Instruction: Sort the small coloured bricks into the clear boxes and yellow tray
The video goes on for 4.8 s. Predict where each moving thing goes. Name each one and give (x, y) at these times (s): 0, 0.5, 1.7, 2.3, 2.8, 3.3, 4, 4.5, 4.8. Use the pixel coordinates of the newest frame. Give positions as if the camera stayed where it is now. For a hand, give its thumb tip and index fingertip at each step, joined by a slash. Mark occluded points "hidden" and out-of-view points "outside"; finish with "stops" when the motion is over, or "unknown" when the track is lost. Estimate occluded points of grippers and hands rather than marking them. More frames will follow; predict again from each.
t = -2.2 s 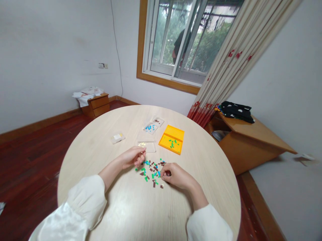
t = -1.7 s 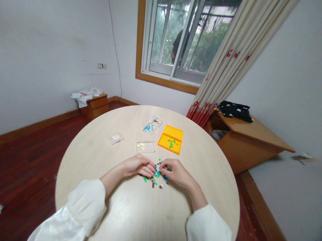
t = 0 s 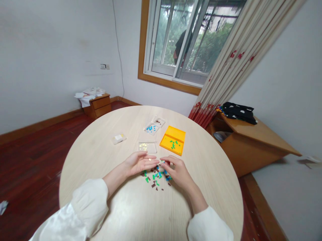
clear plastic box with pale yellow bricks: (147, 147) (147, 145) (144, 147) (146, 147) (160, 156) (159, 158) (156, 161) (138, 141) (134, 139)
left hand: (148, 153)/(155, 157) (132, 137)/(143, 139) (140, 153)/(140, 149) (142, 150)/(140, 152) (152, 158)/(148, 159) (152, 161)/(154, 153) (154, 165)/(156, 154) (136, 146)/(136, 138) (131, 143)/(131, 136)
right hand: (162, 163)/(158, 161) (160, 165)/(157, 165) (165, 162)/(161, 163) (172, 154)/(177, 142) (163, 162)/(164, 146) (164, 161)/(162, 155) (162, 162)/(159, 159) (169, 157)/(165, 151) (173, 156)/(170, 149)

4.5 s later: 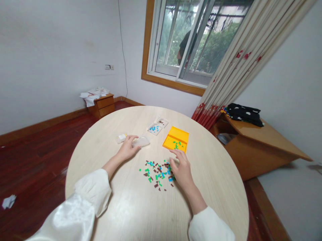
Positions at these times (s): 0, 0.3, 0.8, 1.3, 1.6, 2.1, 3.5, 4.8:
clear plastic box with pale yellow bricks: (141, 141) (137, 139) (134, 136) stops
yellow hinged tray: (177, 140) (177, 140) (176, 140) (171, 142) (166, 143) stops
left hand: (139, 146)/(139, 138) (134, 143)/(134, 135) (129, 140)/(130, 134) (129, 139)/(130, 134) (150, 153)/(153, 152) (148, 152)/(147, 157) (145, 159)/(147, 162) (146, 160)/(148, 164)
right hand: (172, 158)/(168, 151) (177, 157)/(173, 150) (179, 159)/(178, 150) (174, 162)/(171, 153) (171, 164)/(166, 155) (165, 162)/(162, 162) (165, 159)/(160, 160) (155, 160)/(150, 159)

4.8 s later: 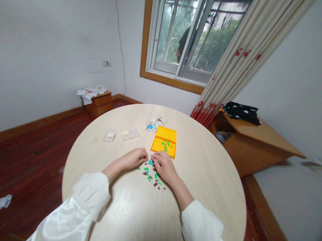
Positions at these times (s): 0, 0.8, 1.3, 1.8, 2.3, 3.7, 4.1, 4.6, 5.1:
yellow hinged tray: (165, 142) (165, 142) (165, 142) (165, 142) (165, 142) (165, 142) (165, 141) (165, 145) (158, 144)
small green brick: (139, 169) (139, 169) (139, 169) (139, 169) (139, 169) (141, 167) (147, 149) (154, 152) hidden
left hand: (146, 159)/(147, 163) (144, 147)/(145, 149) (152, 144)/(155, 144) (150, 146)/(144, 153) (148, 159)/(149, 161) (141, 167)/(142, 168) (148, 150)/(148, 150) (153, 153)/(155, 154) (148, 151)/(150, 152)
right hand: (154, 159)/(150, 158) (153, 162)/(150, 164) (155, 164)/(153, 165) (164, 153)/(161, 154) (169, 151)/(166, 148) (175, 148)/(173, 144) (177, 152)/(178, 145) (177, 157)/(174, 152) (170, 155)/(167, 150)

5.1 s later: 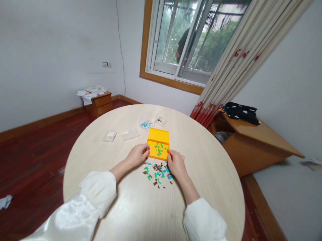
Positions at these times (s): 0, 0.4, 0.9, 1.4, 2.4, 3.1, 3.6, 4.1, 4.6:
left hand: (148, 151)/(150, 152) (148, 149)/(149, 151) (151, 154)/(146, 159) (149, 163)/(150, 166) (145, 171)/(148, 172) (147, 162)/(148, 163) (148, 152)/(149, 152) (148, 148)/(148, 148) (150, 162)/(145, 163)
right hand: (170, 155)/(167, 150) (168, 154)/(165, 153) (171, 168)/(166, 169) (164, 169)/(162, 170) (172, 153)/(170, 146) (171, 153)/(169, 147) (170, 153)/(168, 146) (170, 153)/(167, 149) (162, 162)/(160, 164)

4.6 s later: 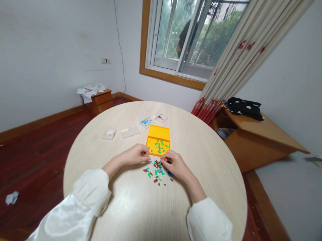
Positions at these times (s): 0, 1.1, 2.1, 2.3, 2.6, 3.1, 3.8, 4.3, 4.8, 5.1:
left hand: (150, 159)/(145, 160) (145, 171)/(146, 175) (147, 148)/(149, 149) (146, 148)/(148, 147) (147, 148)/(149, 147) (147, 149)/(149, 149) (153, 161)/(154, 165) (151, 180)/(152, 177) (148, 174)/(150, 180) (151, 161)/(152, 163)
right hand: (162, 159)/(160, 161) (154, 160)/(153, 162) (155, 163)/(152, 165) (151, 173)/(149, 172) (152, 176)/(147, 175) (150, 173)/(148, 175) (166, 147)/(165, 149) (168, 147)/(166, 146) (166, 150)/(162, 150) (157, 164)/(155, 167)

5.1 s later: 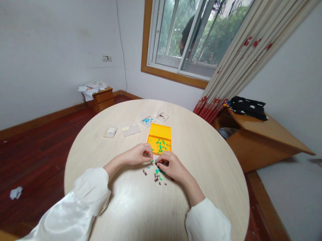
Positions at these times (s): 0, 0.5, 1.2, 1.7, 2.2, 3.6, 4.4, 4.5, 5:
left hand: (152, 160)/(153, 162) (149, 145)/(151, 144) (156, 154)/(155, 158) (159, 168)/(161, 169) (159, 171)/(162, 170) (161, 170)/(160, 172) (149, 145)/(151, 146) (149, 145)/(151, 144) (150, 147)/(152, 146)
right hand: (158, 163)/(156, 165) (156, 173)/(154, 170) (168, 148)/(168, 144) (170, 148)/(168, 143) (169, 148)/(167, 144) (168, 149)/(166, 145) (164, 154)/(161, 154) (162, 159)/(159, 160) (163, 163)/(159, 166)

